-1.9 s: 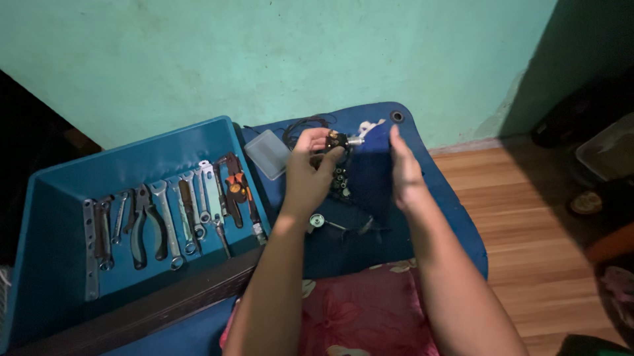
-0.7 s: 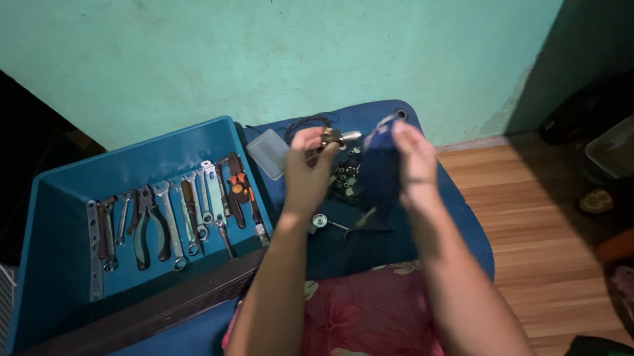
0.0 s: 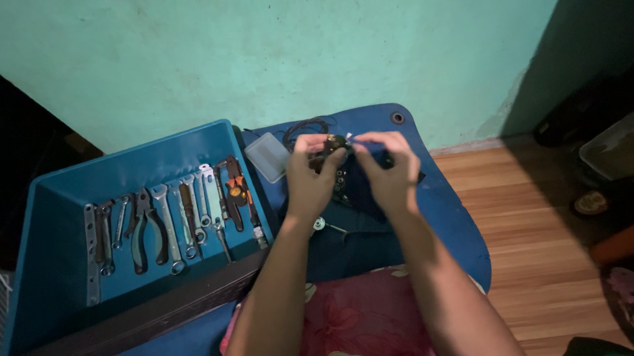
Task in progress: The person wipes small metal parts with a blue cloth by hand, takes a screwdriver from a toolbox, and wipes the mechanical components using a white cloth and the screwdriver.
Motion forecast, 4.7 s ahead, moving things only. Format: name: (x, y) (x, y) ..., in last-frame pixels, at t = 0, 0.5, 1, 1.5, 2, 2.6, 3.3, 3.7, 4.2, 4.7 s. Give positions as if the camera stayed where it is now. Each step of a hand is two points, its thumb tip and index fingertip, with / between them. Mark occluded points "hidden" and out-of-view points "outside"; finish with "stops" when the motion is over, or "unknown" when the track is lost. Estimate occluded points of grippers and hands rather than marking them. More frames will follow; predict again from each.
small dark metal part with silver shaft: (337, 144) (337, 147) (344, 152) (344, 152) (338, 148) (329, 138) (337, 145) (342, 153) (344, 157) (348, 164)
blue cloth: (366, 178) (363, 179) (366, 184) (366, 185) (362, 178) (349, 180) (357, 184) (360, 195) (369, 196) (378, 199)
left hand: (342, 148)/(329, 139) (340, 150)/(329, 142) (351, 162)/(340, 148) (351, 163)/(343, 145) (344, 153)/(334, 140) (332, 142)/(324, 138) (340, 161)/(342, 145) (350, 167)/(348, 145) (348, 165)/(355, 148) (344, 172)/(357, 167)
right hand: (357, 145)/(361, 136) (355, 149)/(359, 140) (359, 147)/(361, 142) (361, 147)/(361, 143) (356, 147)/(358, 145) (349, 146)/(353, 138) (347, 151)/(350, 138) (352, 149)/(341, 139) (353, 163)/(346, 150) (354, 167)/(346, 158)

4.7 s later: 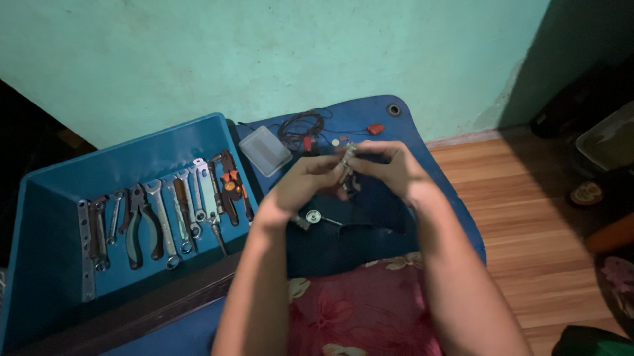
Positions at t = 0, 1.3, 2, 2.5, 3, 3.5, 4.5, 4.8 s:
small dark metal part with silver shaft: (345, 160) (338, 150) (344, 152) (334, 155) (338, 148) (336, 149) (358, 158) (359, 158)
blue cloth: (374, 195) (379, 178) (362, 160) (356, 174) (358, 177) (358, 172) (371, 182) (373, 182)
left hand: (340, 168)/(353, 163) (325, 147)/(345, 165) (344, 150)/(352, 173) (332, 146)/(340, 172) (337, 150)/(343, 167) (344, 149)/(341, 144) (361, 167)/(356, 154) (362, 166)/(354, 156)
right hand: (350, 163)/(342, 154) (383, 133)/(367, 131) (363, 136)/(357, 140) (351, 159)/(345, 140) (348, 156)/(340, 140) (353, 145)/(352, 133) (377, 130)/(378, 130) (381, 124)/(374, 130)

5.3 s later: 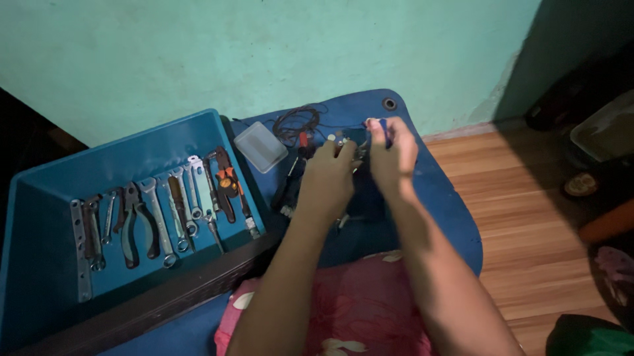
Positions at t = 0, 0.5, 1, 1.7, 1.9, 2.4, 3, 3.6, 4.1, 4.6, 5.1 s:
small dark metal part with silver shaft: (358, 152) (354, 145) (343, 140) (329, 143) (328, 150) (325, 143) (333, 142) (337, 146) (330, 145) (332, 142) (326, 147)
blue cloth: (368, 175) (378, 175) (372, 168) (355, 174) (353, 183) (350, 178) (349, 185) (354, 186) (349, 184) (351, 180) (347, 186)
left hand: (357, 161)/(354, 148) (351, 151)/(346, 139) (346, 146)/(346, 136) (338, 147)/(334, 135) (334, 155)/(334, 145) (331, 145)/(321, 140) (335, 145)/(341, 150) (340, 150)/(346, 150) (333, 149)/(333, 146) (333, 144)/(343, 151) (328, 151)/(327, 150)
right hand: (375, 121)/(373, 125) (394, 120)/(379, 130) (379, 124)/(380, 114) (346, 142)/(336, 119) (341, 150)/(326, 128) (339, 146)/(337, 125) (352, 141)/(325, 130) (349, 145)/(332, 133) (342, 147)/(333, 136) (351, 132)/(337, 122) (336, 142)/(323, 139)

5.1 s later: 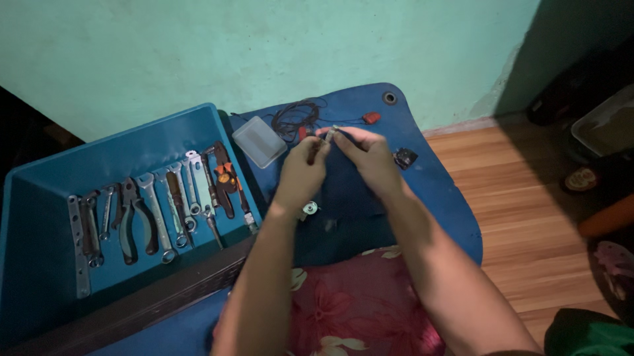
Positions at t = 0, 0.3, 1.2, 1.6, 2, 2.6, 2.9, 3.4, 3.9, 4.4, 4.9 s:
small dark metal part with silver shaft: (325, 141) (323, 139) (328, 139) (334, 138) (330, 140) (338, 137) (340, 133) (331, 131) (340, 137) (341, 138) (330, 141)
blue cloth: (346, 181) (349, 177) (357, 159) (361, 161) (360, 161) (365, 152) (360, 160) (356, 158) (368, 147) (366, 153) (358, 156)
left hand: (327, 145)/(326, 145) (327, 144)/(318, 138) (337, 143)/(334, 134) (342, 145)/(336, 137) (340, 142)/(333, 132) (343, 144)/(337, 131) (346, 139)/(343, 132) (337, 129)/(337, 125) (346, 140)/(342, 133) (348, 144)/(342, 134) (337, 145)/(331, 135)
right hand: (334, 136)/(321, 134) (338, 134)/(332, 133) (347, 126)/(354, 113) (350, 129)/(355, 119) (346, 133)/(351, 122) (358, 120)/(365, 112) (358, 119)/(353, 108) (351, 132)/(354, 122) (354, 128)/(367, 103) (360, 125)/(362, 114) (348, 136)/(349, 128)

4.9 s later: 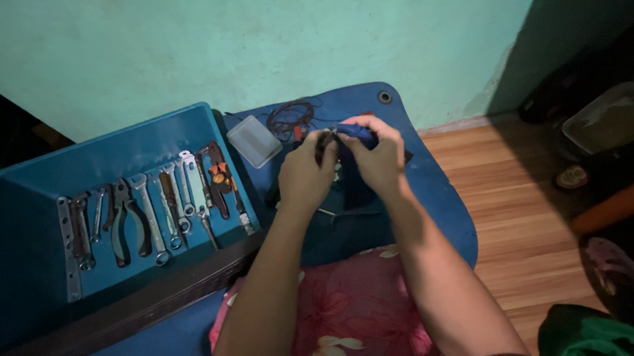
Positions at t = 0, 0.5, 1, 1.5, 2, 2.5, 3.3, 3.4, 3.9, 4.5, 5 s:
small dark metal part with silver shaft: (326, 140) (334, 140) (329, 142) (332, 142) (331, 140) (331, 143) (327, 145) (327, 146) (330, 143) (338, 144) (339, 144)
blue cloth: (355, 155) (365, 163) (357, 163) (357, 162) (357, 159) (359, 167) (351, 176) (352, 176) (363, 172) stops
right hand: (344, 135)/(345, 127) (355, 131)/(357, 120) (345, 138)/(347, 129) (345, 138)/(348, 126) (344, 136)/(349, 124) (343, 136)/(341, 125) (336, 140)/(340, 129) (338, 138)/(342, 128) (350, 136)/(352, 126) (350, 136)/(356, 132) (351, 141)/(358, 139)

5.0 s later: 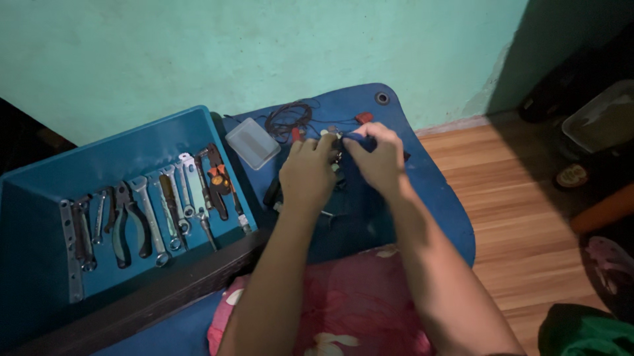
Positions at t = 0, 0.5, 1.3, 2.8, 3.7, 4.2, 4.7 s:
small dark metal part with silver shaft: (336, 144) (336, 146) (340, 144) (338, 142) (335, 139) (323, 135) (322, 137)
blue cloth: (359, 175) (367, 177) (368, 173) (367, 172) (366, 161) (363, 172) (365, 171)
left hand: (336, 154)/(331, 140) (329, 155)/(335, 139) (335, 153)/(334, 134) (329, 157)/(336, 137) (325, 150)/(333, 133) (330, 139)/(301, 101) (327, 135)/(334, 134)
right hand: (347, 141)/(355, 139) (351, 139)/(356, 143) (352, 139)/(359, 140) (350, 139)/(354, 132) (366, 114)/(359, 118) (343, 135)/(341, 127) (344, 138)/(341, 125)

